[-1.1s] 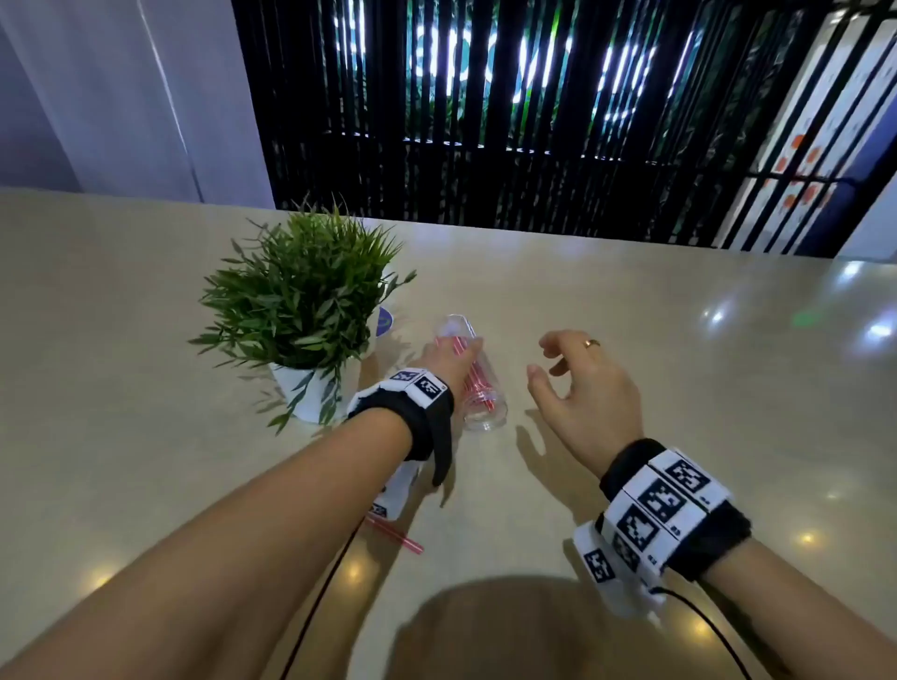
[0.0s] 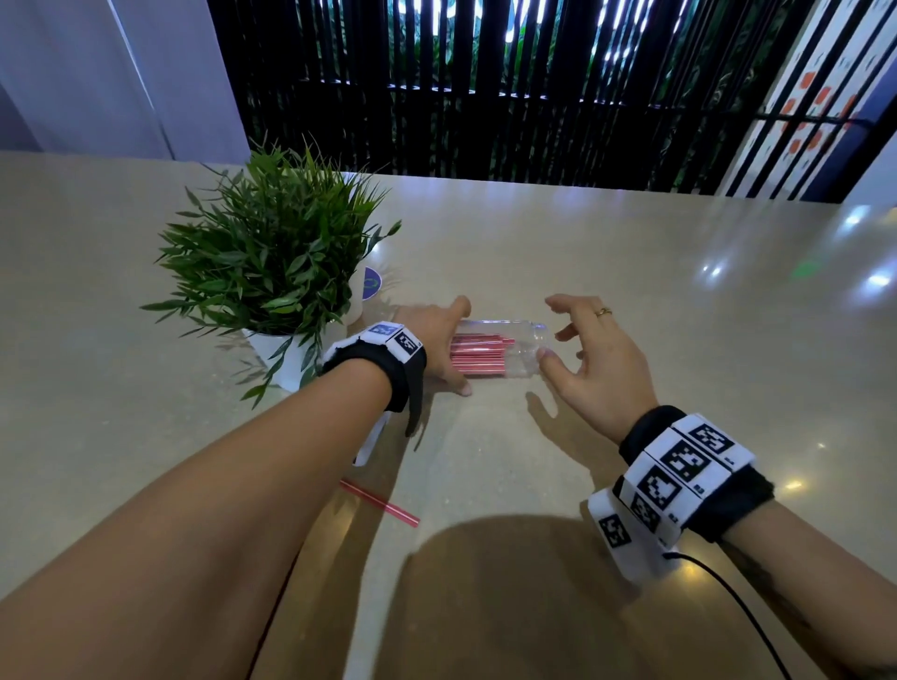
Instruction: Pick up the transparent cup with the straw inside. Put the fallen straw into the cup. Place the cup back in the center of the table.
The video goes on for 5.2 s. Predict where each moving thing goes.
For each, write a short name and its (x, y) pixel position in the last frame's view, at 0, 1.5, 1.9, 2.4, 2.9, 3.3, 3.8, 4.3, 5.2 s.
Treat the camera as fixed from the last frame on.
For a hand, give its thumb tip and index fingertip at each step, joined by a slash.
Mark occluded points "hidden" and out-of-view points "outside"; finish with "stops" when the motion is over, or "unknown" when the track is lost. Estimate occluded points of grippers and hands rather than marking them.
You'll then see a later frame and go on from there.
transparent cup with red straws: (481, 349) (340, 373) (340, 384) (417, 375) (475, 373) (481, 365) (477, 351) (500, 355) (481, 323)
single red straw: (376, 501) (351, 484) (433, 386) (570, 223) (568, 122) (517, 209) hidden hidden hidden
left hand: (471, 393)/(462, 322) (356, 401)/(324, 341) (367, 409)/(324, 360) (456, 403)/(409, 346) (521, 422)/(454, 334) (531, 412)/(461, 323) (543, 392)/(465, 315) (481, 350)/(491, 301) (424, 375)/(454, 273)
right hand: (540, 351)/(545, 300) (361, 471)/(364, 474) (380, 444)/(382, 460) (562, 230)/(574, 221) (558, 126)/(571, 125) (521, 176)/(516, 216) (610, 258)/(629, 250) (474, 418)/(520, 313) (501, 367)/(505, 291)

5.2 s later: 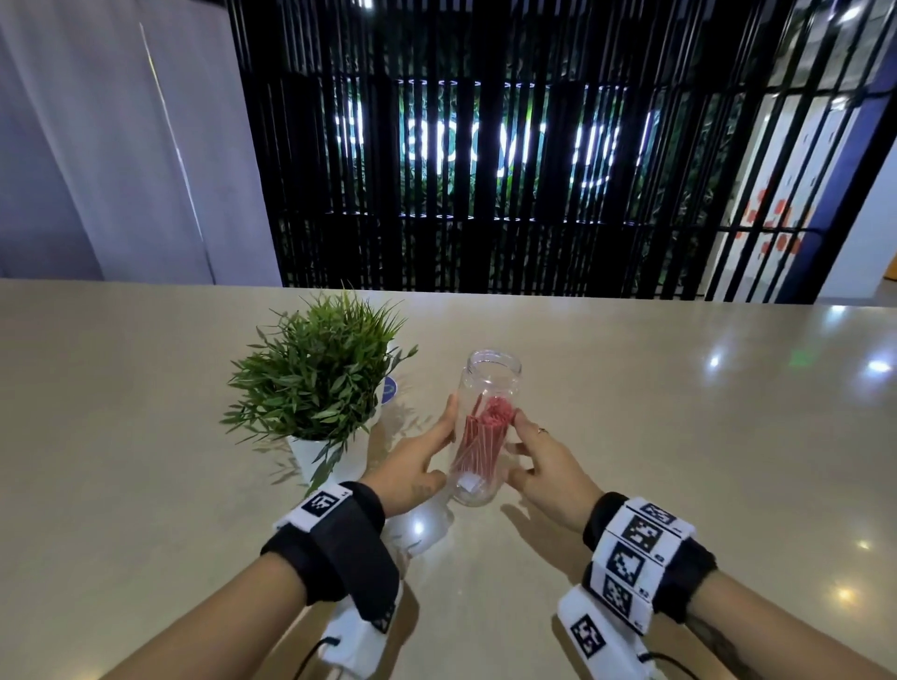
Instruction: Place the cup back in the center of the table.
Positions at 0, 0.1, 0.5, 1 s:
left hand: (437, 475)/(461, 388) (440, 468)/(459, 384) (446, 477)/(451, 391) (443, 466)/(435, 392)

